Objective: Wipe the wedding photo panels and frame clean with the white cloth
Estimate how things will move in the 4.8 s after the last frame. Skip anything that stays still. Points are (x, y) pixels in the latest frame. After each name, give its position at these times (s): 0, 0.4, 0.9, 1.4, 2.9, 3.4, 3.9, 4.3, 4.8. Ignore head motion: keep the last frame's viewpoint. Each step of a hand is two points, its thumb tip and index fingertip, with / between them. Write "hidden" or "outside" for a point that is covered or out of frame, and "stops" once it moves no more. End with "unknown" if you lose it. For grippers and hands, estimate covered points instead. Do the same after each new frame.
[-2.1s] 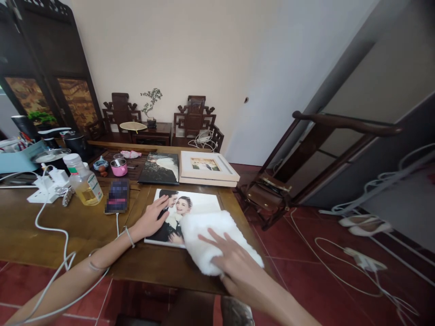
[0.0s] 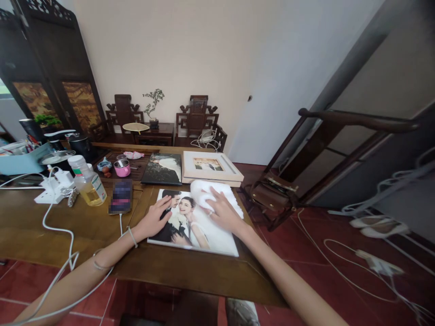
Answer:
white fluffy cloth: (214, 198) (224, 249) (213, 198) (211, 243) (203, 209) (218, 201) (204, 224) (212, 207) (207, 198)
right hand: (206, 209)/(203, 208) (228, 283)/(214, 283) (207, 208)/(202, 207) (213, 276)/(203, 275) (195, 228)/(188, 223) (208, 212)/(205, 210) (201, 250)/(195, 247) (201, 223)/(199, 220) (198, 206)/(198, 205)

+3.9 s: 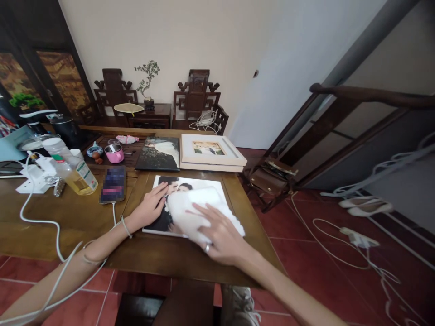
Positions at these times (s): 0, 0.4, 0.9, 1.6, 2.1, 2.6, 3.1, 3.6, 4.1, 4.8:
white fluffy cloth: (202, 213) (211, 194) (206, 184) (211, 191) (210, 231) (218, 194) (214, 190) (208, 205) (210, 206) (222, 212)
right hand: (199, 240)/(192, 236) (199, 211)/(196, 207) (195, 193)/(195, 193) (201, 203)/(202, 203) (205, 264)/(198, 260) (206, 210)/(204, 208) (201, 205)/(202, 202) (199, 225)/(196, 223) (200, 228)/(198, 227) (211, 232)/(212, 233)

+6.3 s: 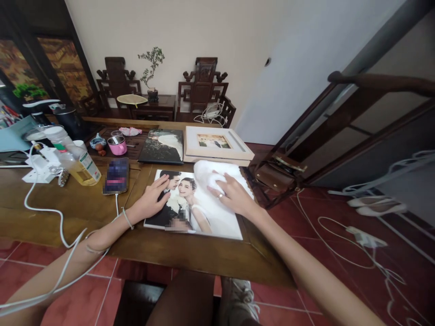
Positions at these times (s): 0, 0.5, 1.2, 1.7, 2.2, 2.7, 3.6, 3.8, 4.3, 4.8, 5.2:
white fluffy cloth: (222, 181) (217, 227) (231, 208) (221, 189) (211, 224) (217, 179) (201, 211) (200, 211) (202, 193) (216, 188) (191, 223)
left hand: (171, 194)/(174, 181) (171, 194)/(173, 181) (169, 192)/(173, 181) (169, 192)/(173, 181) (169, 192)/(173, 181) (169, 192)/(174, 181) (169, 193)/(176, 181) (168, 192)/(176, 180) (168, 191)/(175, 181) (168, 191)/(175, 182) (166, 183)/(171, 176)
right hand: (210, 188)/(211, 191) (213, 258)/(214, 262) (225, 227)/(226, 235) (211, 202)/(213, 205) (203, 255)/(200, 254) (202, 189)/(199, 185) (189, 244)/(183, 237) (194, 241)/(185, 235) (191, 213)/(183, 209) (200, 200)/(196, 194) (195, 259)/(184, 256)

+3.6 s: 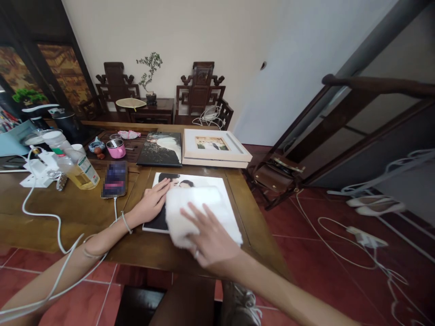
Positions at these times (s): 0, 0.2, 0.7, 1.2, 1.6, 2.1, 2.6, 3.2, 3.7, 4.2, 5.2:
white fluffy cloth: (200, 214) (199, 214) (201, 195) (215, 190) (190, 226) (188, 176) (217, 181) (213, 200) (222, 216) (219, 182) (180, 213)
white wedding portrait photo panel: (190, 201) (190, 201) (190, 201) (190, 201) (190, 201) (190, 201) (190, 201) (190, 201) (190, 201) (190, 201) (198, 209)
left hand: (168, 195)/(175, 183) (167, 195)/(175, 183) (166, 194)/(174, 184) (167, 194)/(174, 184) (164, 186)/(170, 179) (172, 198)/(178, 188) (170, 196)/(176, 185) (170, 197)/(176, 185) (170, 197)/(175, 185) (169, 198)/(175, 185) (138, 172)/(148, 173)
right hand: (188, 247)/(183, 240) (193, 244)/(184, 238) (190, 215)/(182, 212) (199, 202)/(195, 197) (194, 263)/(183, 260) (180, 178)/(180, 186) (211, 177)/(209, 184) (206, 216)/(206, 218) (215, 238)/(214, 243) (210, 187)/(208, 190) (169, 245)/(170, 247)

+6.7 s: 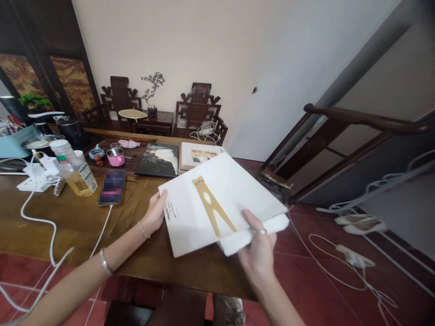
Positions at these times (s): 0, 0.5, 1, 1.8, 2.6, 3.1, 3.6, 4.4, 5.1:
white fluffy cloth: (253, 233) (285, 205) (218, 205) (211, 201) (212, 197) (216, 221) (216, 220) (219, 223) (211, 196)
white wedding portrait photo panel: (217, 203) (189, 208) (182, 213) stops
left hand: (168, 189)/(170, 191) (156, 180)/(157, 186) (164, 187)/(161, 189) (160, 219)/(164, 191) (165, 211)/(167, 192) stops
right hand: (247, 210)/(255, 200) (262, 213)/(281, 208) (225, 224)/(225, 237) (218, 223)/(207, 224) (211, 214)/(201, 212) (220, 247)/(210, 247) (217, 246)/(208, 245) (217, 250)/(209, 249) (204, 211)/(202, 212)

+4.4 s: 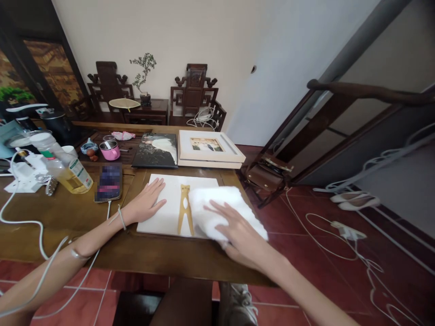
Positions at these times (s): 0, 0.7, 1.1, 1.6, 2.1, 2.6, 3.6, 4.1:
white fluffy cloth: (224, 213) (214, 185) (227, 222) (221, 207) (217, 189) (208, 221) (198, 196) (195, 185)
right hand: (224, 240)/(215, 240) (207, 201)/(206, 202) (227, 247)/(225, 253) (218, 230)/(214, 232) (210, 205)/(208, 207) (206, 250)/(199, 247) (189, 216)/(180, 209) (185, 201)/(178, 194)

